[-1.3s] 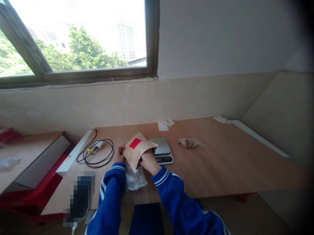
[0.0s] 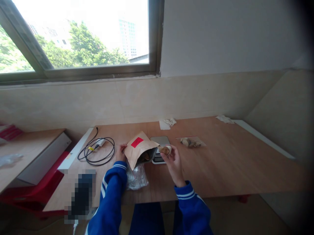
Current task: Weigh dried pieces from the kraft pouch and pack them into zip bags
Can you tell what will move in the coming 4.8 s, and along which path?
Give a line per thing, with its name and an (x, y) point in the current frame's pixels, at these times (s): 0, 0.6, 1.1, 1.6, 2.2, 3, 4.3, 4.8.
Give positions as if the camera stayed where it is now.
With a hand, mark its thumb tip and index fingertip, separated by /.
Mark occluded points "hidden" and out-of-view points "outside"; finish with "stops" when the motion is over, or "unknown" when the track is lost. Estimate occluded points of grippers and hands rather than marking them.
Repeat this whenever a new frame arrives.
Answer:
kraft paper pouch with red label: (140, 149) (140, 148) (140, 148) (140, 148) (140, 148) (140, 149) (136, 137) hidden
bunch of dried pieces: (165, 150) (163, 142) (161, 146) (160, 144) (162, 145) (161, 145) (157, 145) (158, 147)
right hand: (162, 154)/(167, 147) (160, 143)/(165, 142) (164, 147)/(168, 140) (161, 164)/(160, 159) (162, 144)/(164, 145) (148, 161)/(149, 156) (160, 149)/(158, 149) (166, 146)/(162, 142)

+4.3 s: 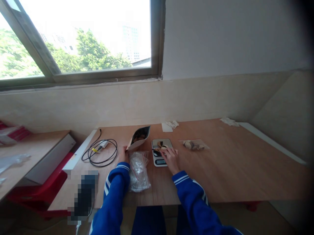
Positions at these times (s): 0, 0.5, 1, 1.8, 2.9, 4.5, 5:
kraft paper pouch with red label: (139, 139) hidden hidden (142, 147) (143, 151) (130, 134) (131, 133)
right hand: (163, 151)/(161, 152) (168, 148)/(165, 144) (163, 140)/(156, 139) (149, 152)/(148, 152) (150, 163)/(148, 160) (172, 142)/(174, 143) (174, 146)/(173, 144)

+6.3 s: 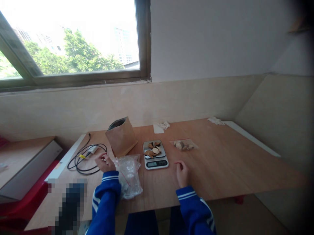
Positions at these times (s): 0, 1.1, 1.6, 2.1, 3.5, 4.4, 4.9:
bunch of dried pieces: (153, 150) (153, 150) (153, 150) (155, 150) (153, 150) (145, 158) (152, 147)
clear zip bag with red seal: hidden (138, 162) (140, 153) (139, 158) (143, 162) stops
stack of empty clear plastic bags: (130, 176) (122, 179) (119, 179) stops
left hand: (105, 155)/(106, 153) (138, 172)/(140, 163) (131, 156)/(130, 153) (130, 162)/(131, 164) (136, 162)/(136, 160) (133, 162)/(134, 159) (133, 161)/(135, 158)
right hand: (179, 164)/(175, 164) (144, 168)/(143, 170) (162, 154)/(160, 153) (159, 154)/(159, 148) (153, 159)/(151, 152) (141, 163)/(138, 159) (152, 150)/(152, 142)

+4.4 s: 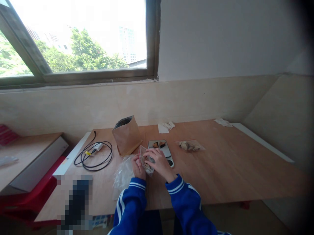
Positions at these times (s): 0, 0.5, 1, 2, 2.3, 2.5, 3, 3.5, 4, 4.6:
bunch of dried pieces: (151, 157) (157, 146) (157, 149) (147, 159) (146, 161) (147, 160) (145, 161) (155, 164) (162, 174) (162, 173)
clear zip bag with red seal: (147, 161) (146, 160) (146, 160) (147, 161) (147, 161) (147, 161) (146, 161) (154, 160) (159, 169) (160, 170)
left hand: (139, 160)/(140, 157) (138, 159)/(140, 157) (139, 159)/(140, 157) (139, 159)/(141, 157) (139, 159)/(141, 158) (139, 159)/(141, 157) (138, 159)/(138, 159) (142, 157)/(142, 153) (145, 161)/(145, 160) (146, 163)/(148, 160)
right hand: (147, 162)/(144, 158) (157, 150)/(158, 141) (158, 150)/(157, 147) (146, 154)/(147, 154) (145, 156)/(147, 158) (151, 153)/(151, 158) (149, 175)/(154, 161) (164, 161)/(160, 157) (172, 163)/(164, 161) (177, 164)/(173, 162)

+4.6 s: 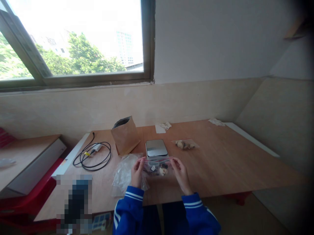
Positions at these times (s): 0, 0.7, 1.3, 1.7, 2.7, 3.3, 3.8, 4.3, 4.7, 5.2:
bunch of dried pieces: (158, 169) (160, 173) (160, 175) (161, 175) (160, 173) (161, 174) (162, 176) stops
clear zip bag with red seal: (157, 167) (158, 171) (159, 174) (159, 173) (158, 172) (160, 173) stops
left hand: (144, 160)/(145, 158) (144, 165)/(144, 164) (145, 165)/(145, 166) (146, 165)/(145, 165) (146, 165)/(146, 165) (150, 166)/(150, 165) (150, 167)/(150, 166) stops
right hand: (172, 161)/(169, 159) (174, 163)/(171, 162) (174, 163)/(172, 164) (171, 163)/(170, 163) (171, 162)/(171, 160) (169, 163)/(168, 162) (169, 164)/(167, 164) stops

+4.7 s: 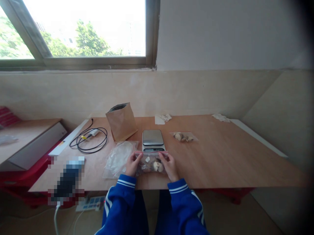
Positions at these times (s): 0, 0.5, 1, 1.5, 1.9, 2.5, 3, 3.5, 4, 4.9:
left hand: (143, 154)/(143, 154) (144, 155)/(143, 153) (144, 155)/(144, 155) (146, 157)/(146, 154) (147, 157)/(146, 156) (149, 159)/(149, 159) (150, 159)/(149, 160) (142, 154)/(145, 156) (139, 152)/(144, 155) (137, 152)/(145, 156)
right hand: (160, 154)/(159, 153) (161, 153)/(159, 152) (157, 156)/(157, 155) (157, 156)/(156, 153) (154, 158)/(153, 157) (152, 159)/(151, 159) (152, 159)/(151, 159) (164, 152)/(158, 152) (168, 152)/(157, 153) unknown

